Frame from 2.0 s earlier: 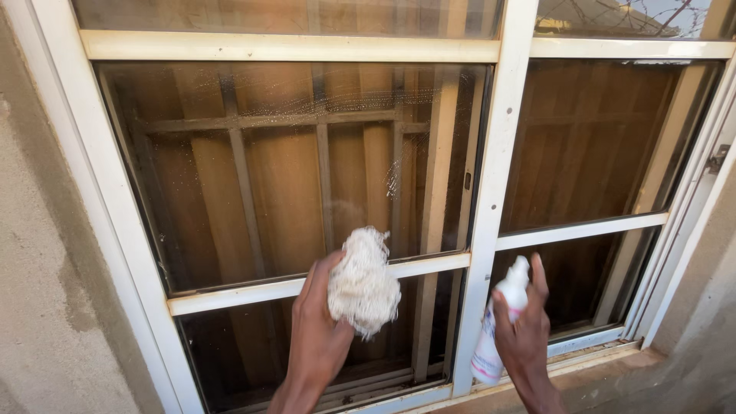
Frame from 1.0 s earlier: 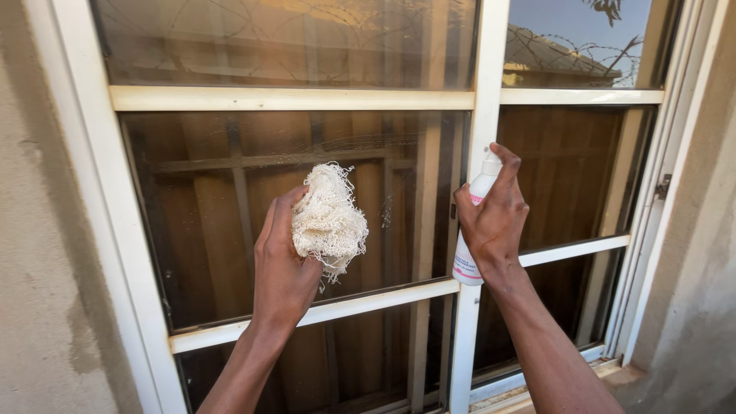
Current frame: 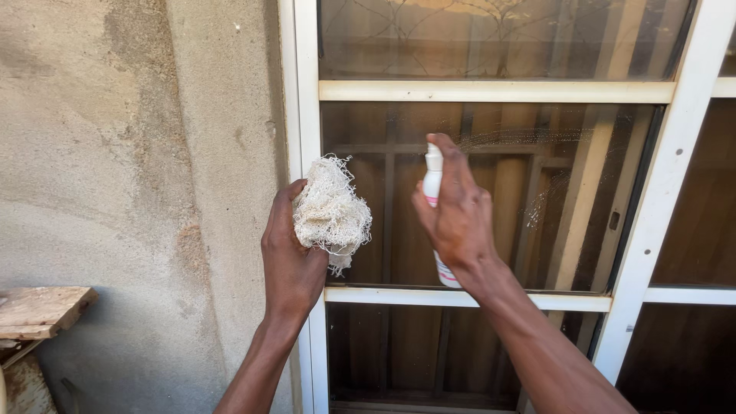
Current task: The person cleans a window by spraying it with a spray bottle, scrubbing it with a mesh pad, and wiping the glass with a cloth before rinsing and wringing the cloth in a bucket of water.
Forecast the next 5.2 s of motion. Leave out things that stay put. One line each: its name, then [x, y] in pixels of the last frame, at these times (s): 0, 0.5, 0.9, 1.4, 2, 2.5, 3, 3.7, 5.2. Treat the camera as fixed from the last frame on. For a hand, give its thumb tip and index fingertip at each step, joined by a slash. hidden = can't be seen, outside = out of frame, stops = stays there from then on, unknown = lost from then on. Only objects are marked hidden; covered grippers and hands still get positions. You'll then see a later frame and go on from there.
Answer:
white mesh scrubbing pad: [331, 213] [435, 217] [444, 233] [356, 255] [432, 241] [460, 231] [457, 209] [413, 207] [531, 281]
white spray bottle with pink label: [438, 214] [641, 253] [604, 300] [462, 313] [578, 284] [687, 227] [549, 254] [636, 271] outside
left hand: [313, 243]/[308, 181] [421, 238]/[418, 185] [434, 253]/[430, 204] [344, 283]/[337, 229] [411, 272]/[415, 215] [442, 255]/[444, 202] [444, 227]/[444, 181] [401, 226]/[397, 179] [511, 304]/[519, 253]
right hand: [423, 187]/[436, 133] [629, 214]/[682, 169] [593, 264]/[631, 225] [449, 292]/[459, 253] [569, 245]/[606, 212] [688, 183]/outside [530, 218]/[551, 177] [627, 225]/[673, 194] [613, 351]/[666, 318]

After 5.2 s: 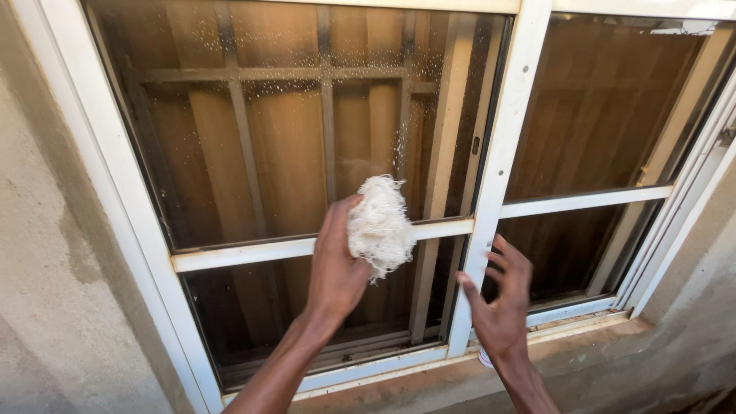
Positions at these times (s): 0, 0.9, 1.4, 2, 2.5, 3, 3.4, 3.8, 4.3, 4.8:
white mesh scrubbing pad: [381, 227] [447, 106] [428, 98] [425, 55] [351, 58] [204, 114] [140, 63] [113, 65] [337, 50] [205, 203]
left hand: [363, 254]/[367, 197] [195, 227]/[172, 174] [179, 220]/[154, 175] [183, 214]/[156, 179] [178, 214]/[165, 179] [160, 216]/[149, 182] [142, 219]/[107, 184] [150, 221]/[116, 186] [151, 224]/[118, 189] [149, 228]/[109, 192]
right hand: [461, 279]/[502, 240] [423, 155]/[434, 100] [421, 138]/[424, 90] [430, 110]/[422, 57] [359, 112]/[351, 39] [256, 144]/[202, 105] [192, 130]/[120, 81] [167, 108]/[83, 67] [338, 99]/[312, 27] [235, 234]/[209, 223]

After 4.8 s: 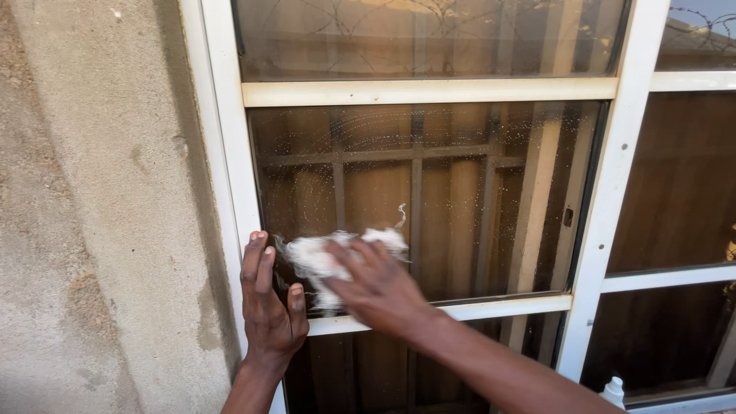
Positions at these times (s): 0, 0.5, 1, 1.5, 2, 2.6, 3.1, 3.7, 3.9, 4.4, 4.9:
white mesh scrubbing pad: [327, 259] [332, 239] [304, 279] [297, 254] [294, 240] [295, 284] [293, 255] [296, 292] [294, 261] [391, 226] [416, 275]
left hand: [294, 281]/[273, 250] [294, 305]/[269, 249] [267, 294]/[254, 244] [251, 328]/[258, 283] [262, 323]/[257, 307] [267, 321]/[257, 309] [269, 324]/[253, 312] stops
right hand: [350, 288]/[329, 277] [355, 255]/[326, 253] [319, 306]/[291, 307] [322, 269]/[289, 268] [327, 262]/[294, 257] [316, 301]/[283, 303] [327, 275]/[291, 270] [317, 320]/[291, 316] [328, 285]/[292, 276] [401, 253]/[374, 235] [446, 294]/[407, 281]

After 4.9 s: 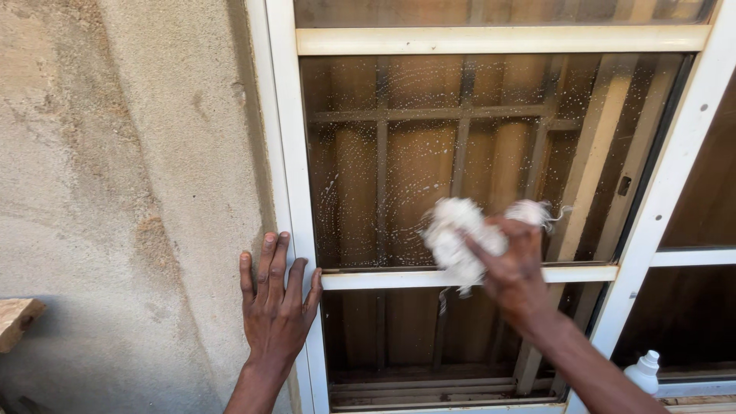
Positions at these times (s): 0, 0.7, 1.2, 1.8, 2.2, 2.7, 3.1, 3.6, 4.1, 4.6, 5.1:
white mesh scrubbing pad: [466, 238] [517, 218] [457, 248] [484, 214] [599, 222] [585, 239] [614, 181] [602, 220] [571, 238] [587, 224] [488, 242]
left hand: [317, 275]/[303, 265] [321, 273]/[305, 261] [316, 271]/[318, 256] [320, 269]/[320, 256] [320, 267]/[320, 258] [322, 265]/[321, 254] [319, 262]/[318, 254] [321, 260]/[320, 250] [334, 260]/[333, 249] [322, 266]/[321, 256] [323, 273]/[324, 259]
right hand: [495, 259]/[457, 243] [552, 254]/[505, 220] [475, 291]/[465, 233] [524, 224]/[513, 195] [623, 246]/[621, 206] [577, 257]/[597, 233] [623, 203]/[625, 176] [597, 240]/[605, 216] [579, 257]/[584, 236] [572, 248]/[577, 222] [501, 258]/[496, 237]

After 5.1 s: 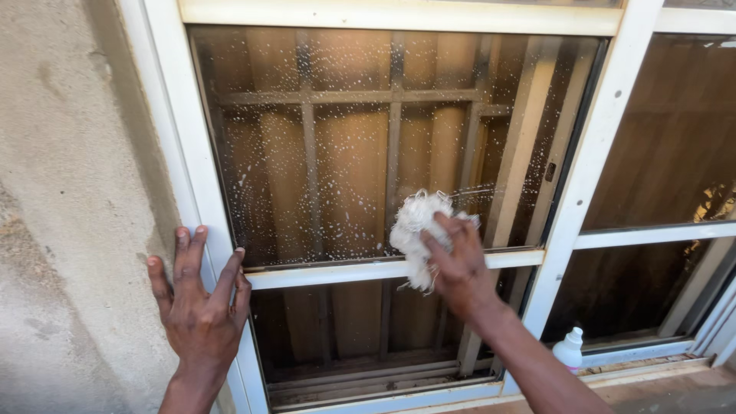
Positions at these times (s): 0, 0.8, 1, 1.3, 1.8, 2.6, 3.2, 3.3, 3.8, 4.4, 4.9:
white mesh scrubbing pad: [422, 232] [516, 140] [509, 157] [538, 112] [530, 83] [372, 83] [212, 72] [237, 74] [547, 83] [252, 148] [503, 169]
left hand: [243, 276]/[242, 260] [339, 296]/[340, 269] [360, 295]/[363, 268] [359, 286]/[360, 264] [366, 280]/[365, 259] [361, 283]/[363, 264] [352, 293]/[355, 269] stops
right hand: [436, 248]/[429, 228] [518, 169]/[522, 136] [514, 190]/[506, 155] [537, 146]/[535, 106] [534, 114]/[531, 70] [388, 123]/[366, 72] [262, 104]/[193, 57] [293, 104]/[229, 61] [542, 114]/[549, 64] [286, 163]/[256, 142] [498, 188]/[505, 159]

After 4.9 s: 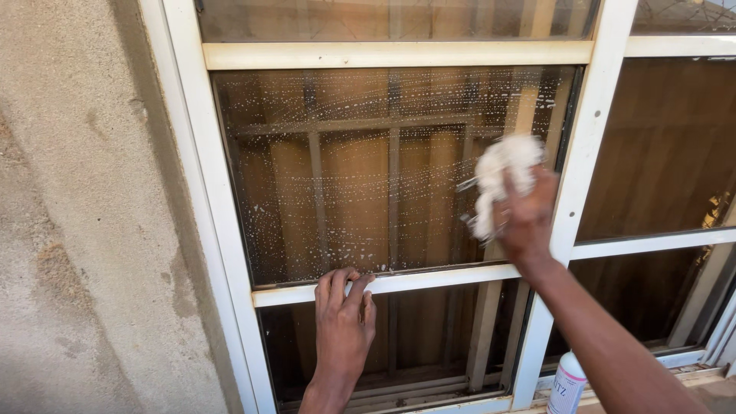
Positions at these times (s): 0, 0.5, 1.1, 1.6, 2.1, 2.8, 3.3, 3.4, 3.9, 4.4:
white mesh scrubbing pad: [503, 178] [369, 126] [254, 157] [287, 274] [439, 249] [530, 206] [553, 101] [546, 101] [398, 110] [265, 113]
left hand: [367, 300]/[369, 278] [366, 302]/[367, 280] [365, 315]/[367, 289] [292, 335]/[281, 299] [331, 316]/[323, 285] [356, 312]/[344, 285] [356, 313]/[345, 285] [356, 313]/[345, 284] [356, 318]/[342, 284] [354, 327]/[341, 290]
right hand: [499, 196]/[504, 169] [374, 152]/[363, 120] [283, 169]/[244, 153] [308, 293]/[284, 287] [439, 270]/[433, 257] [527, 230]/[532, 195] [549, 126]/[564, 79] [543, 124]/[562, 78] [401, 143]/[402, 94] [279, 143]/[256, 95]

